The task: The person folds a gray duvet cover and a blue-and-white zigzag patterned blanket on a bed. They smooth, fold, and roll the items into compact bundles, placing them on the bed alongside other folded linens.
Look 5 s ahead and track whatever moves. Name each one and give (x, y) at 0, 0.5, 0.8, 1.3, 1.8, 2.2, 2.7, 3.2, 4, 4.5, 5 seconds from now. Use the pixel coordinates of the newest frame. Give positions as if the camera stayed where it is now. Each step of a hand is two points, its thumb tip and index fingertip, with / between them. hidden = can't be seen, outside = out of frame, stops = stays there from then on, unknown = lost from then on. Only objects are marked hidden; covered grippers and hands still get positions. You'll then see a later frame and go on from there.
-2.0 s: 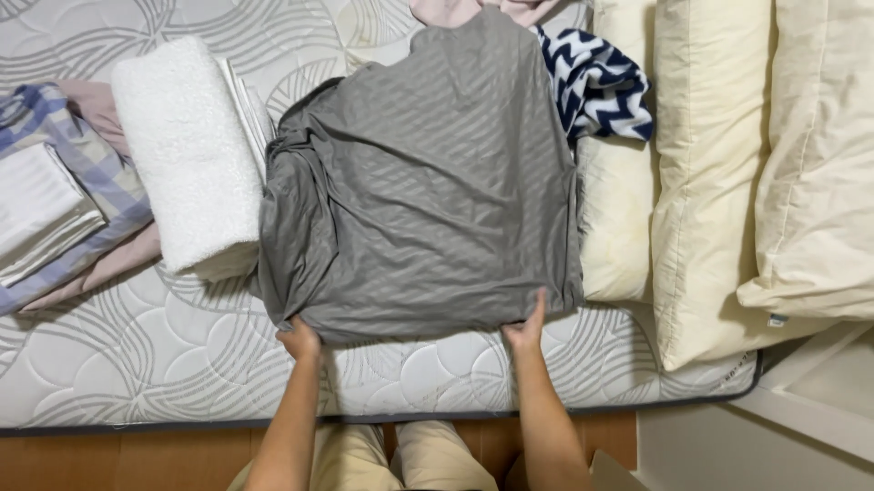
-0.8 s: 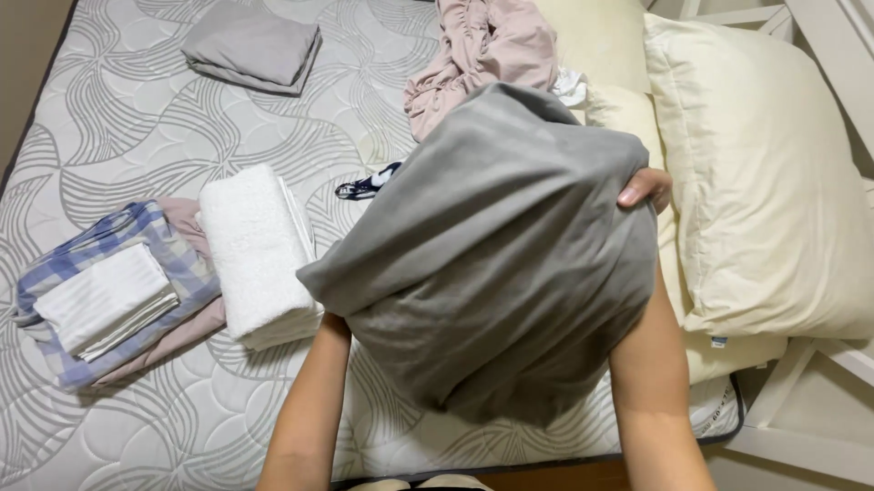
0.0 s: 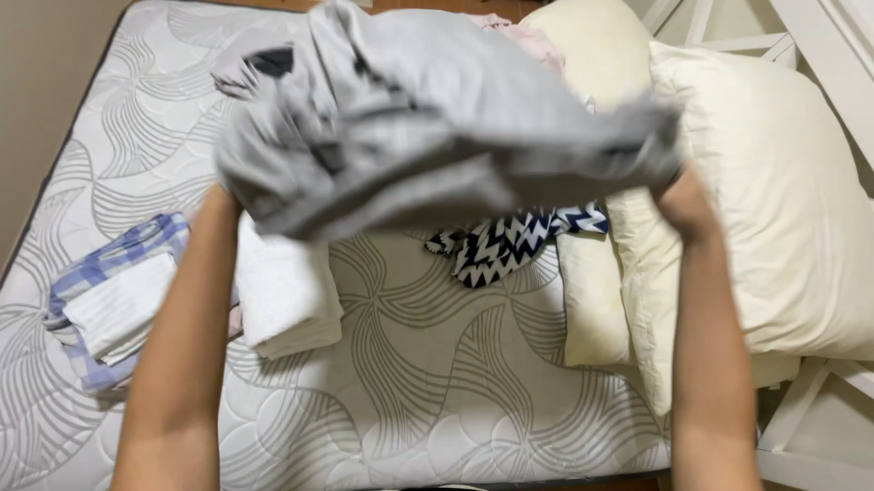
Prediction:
gray duvet cover: (437, 123) (435, 291) (431, 296) (424, 310) (424, 307) (430, 333) (437, 335) (437, 303) (414, 317) (420, 318) (449, 310)
left hand: (369, 326)/(374, 297) (348, 368)/(349, 365) (384, 333)/(352, 324) (347, 307)/(332, 301) (384, 271)/(362, 250) (350, 287)/(350, 288) (376, 252)/(372, 254) (416, 291)/(408, 273) (366, 370)/(350, 355) (328, 399)/(326, 395) (413, 370)/(418, 367)
right hand: (647, 173)/(645, 165) (525, 380)/(525, 375) (427, 353)/(442, 317) (383, 373)/(378, 363) (532, 243)/(533, 240) (539, 261)/(537, 260) (487, 239)/(496, 232) (478, 262)/(480, 243) (512, 328)/(516, 339) (396, 394)/(405, 365) (523, 335)/(512, 331)

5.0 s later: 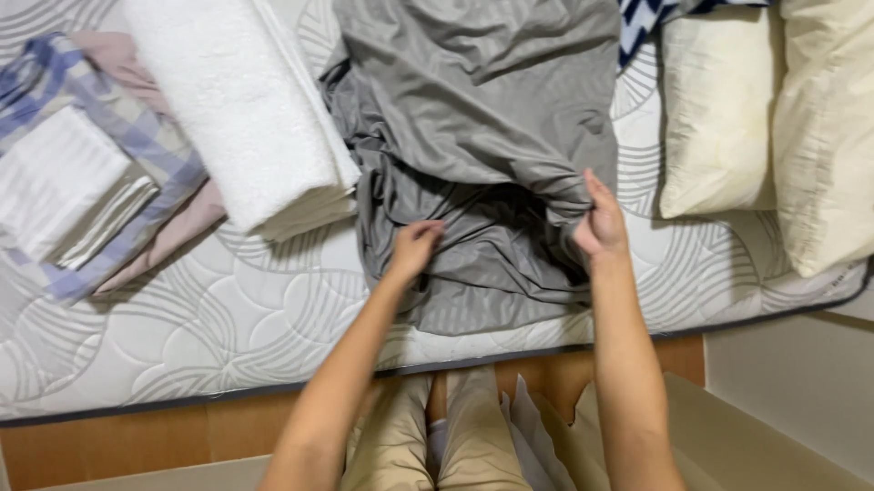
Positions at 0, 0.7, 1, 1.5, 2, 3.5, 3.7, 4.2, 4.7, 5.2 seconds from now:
gray duvet cover: (478, 150) (478, 158) (484, 165) (466, 163) (460, 168) (452, 169) (451, 159) (459, 121) (460, 96) (454, 110)
left hand: (438, 228)/(444, 224) (341, 187)/(346, 196) (410, 240)/(395, 227) (354, 227)/(360, 234) (363, 212)/(366, 213) (369, 315)/(372, 255) (389, 272)/(403, 247) (303, 187)/(314, 177) (462, 162)/(452, 114) (398, 149)/(373, 111)
right hand: (583, 177)/(568, 173) (486, 277)/(483, 269) (522, 259)/(531, 256) (627, 268)/(619, 267) (591, 223)/(598, 221) (597, 264)/(580, 235) (562, 246)/(543, 232) (610, 96)/(605, 78) (504, 120)/(501, 83) (558, 102)/(607, 94)

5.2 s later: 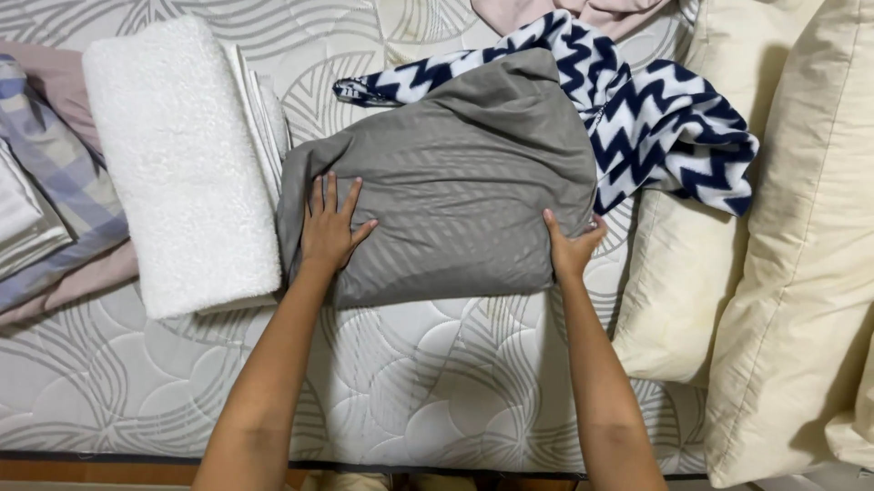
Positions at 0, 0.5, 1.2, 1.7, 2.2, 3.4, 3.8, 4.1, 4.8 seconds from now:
gray duvet cover: (444, 198) (440, 252) (421, 247) (401, 276) (417, 294) (414, 271) (437, 274) (484, 215) (438, 235)
left hand: (377, 226)/(360, 182) (382, 253)/(362, 206) (388, 247)/(366, 198) (379, 256)/(357, 182) (370, 310)/(366, 272) (469, 297)/(472, 243) (390, 254)/(394, 164) (383, 193)/(385, 167) (415, 276)/(429, 242)
right hand: (548, 213)/(597, 214) (541, 298)/(527, 309) (485, 217)/(522, 165) (498, 265)/(506, 264) (463, 290)/(471, 225) (521, 293)/(521, 288) (542, 304)/(529, 256) (596, 260)/(584, 220) (439, 346)/(418, 323)

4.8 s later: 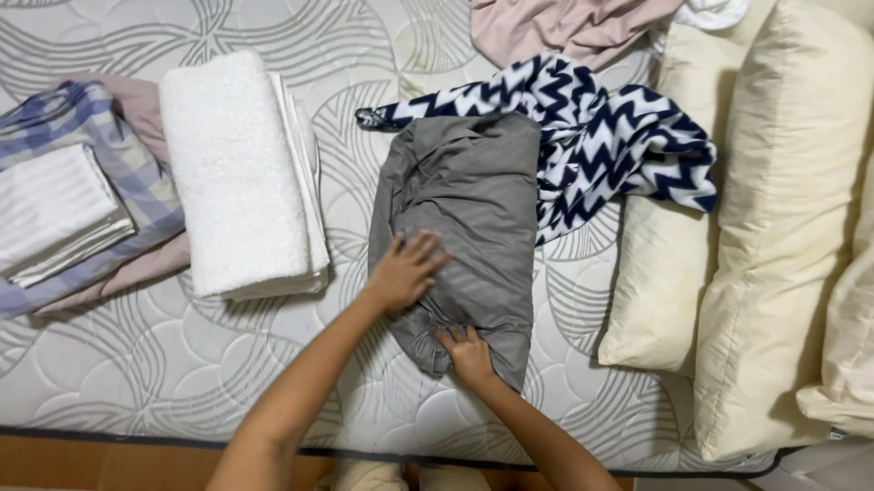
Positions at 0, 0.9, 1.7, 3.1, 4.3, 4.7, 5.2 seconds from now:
gray duvet cover: (457, 245) (450, 228) (447, 250) (429, 285) (449, 283) (464, 264) (477, 287)
left hand: (436, 281)/(451, 250) (373, 223)/(389, 235) (363, 224)/(364, 231) (445, 297)/(417, 250) (469, 321)/(455, 277) (425, 283)/(364, 273) (437, 341)/(440, 325)
right hand: (455, 352)/(436, 329) (447, 197)/(468, 145) (529, 216)/(527, 224) (444, 296)/(473, 260) (478, 315)/(493, 278) (509, 286)/(561, 281) (561, 326)/(528, 301)

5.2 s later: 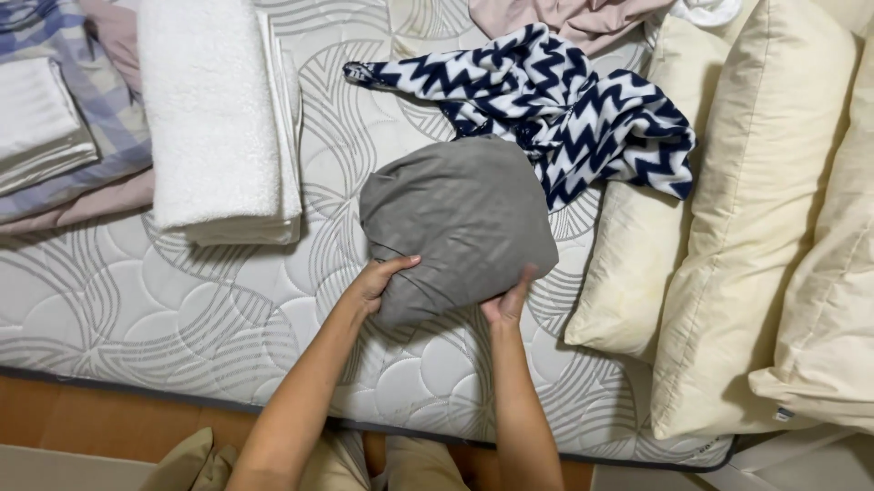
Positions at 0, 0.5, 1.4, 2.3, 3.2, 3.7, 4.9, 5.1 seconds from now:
gray duvet cover: (457, 225) (252, 156) outside outside outside stops
blue-and-white zigzag blanket: (553, 112) (553, 112) (553, 112) (553, 112) (553, 112) (553, 112) (553, 112) (482, 115)
folded white striped pillowcase: (38, 123) (38, 123) hidden outside outside (65, 136) outside outside
left hand: (415, 259)/(421, 255) (113, 218)/(156, 195) (13, 190)/outside outside (22, 187)/outside (110, 192)/(68, 118) (274, 172)/(277, 131) (342, 221)/(350, 187)
right hand: (530, 265)/(504, 247) (356, 209)/(342, 185) (142, 202)/(152, 190) (9, 145)/(35, 139) (59, 152)/(99, 162) (103, 151)/(120, 165) (419, 196)/(431, 196) (437, 195)/(457, 201)

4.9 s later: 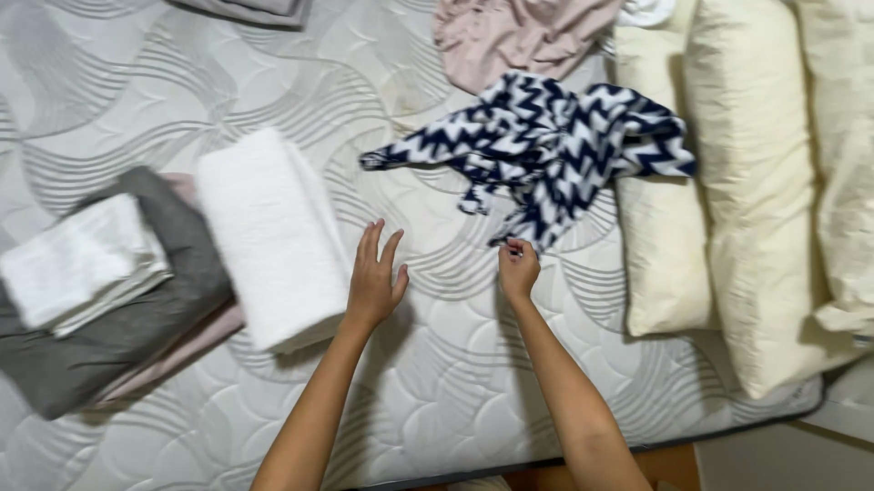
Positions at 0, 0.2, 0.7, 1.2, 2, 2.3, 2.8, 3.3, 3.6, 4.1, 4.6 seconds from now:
blue-and-white zigzag blanket: (546, 150) (528, 158) (551, 157) (506, 227) (562, 372) (550, 395) (592, 426) (583, 401) (587, 388) (628, 389) (569, 374)
left hand: (403, 267)/(400, 232) (459, 289)/(458, 257) (432, 312)/(428, 284) (431, 318)/(425, 294) (463, 358)/(455, 330) (494, 372)/(475, 336) (558, 384)/(551, 362) (563, 360)/(561, 340) (565, 380)/(565, 346) (412, 320)/(413, 303) (267, 272)/(262, 237)
right hand: (503, 244)/(511, 241) (513, 238)/(528, 237) (481, 236)/(486, 217) (525, 275)/(519, 264) (612, 345)/(617, 308) (565, 370)/(573, 333) (595, 407)/(606, 373) (573, 383)/(596, 347) (594, 357)/(581, 340) outside outside

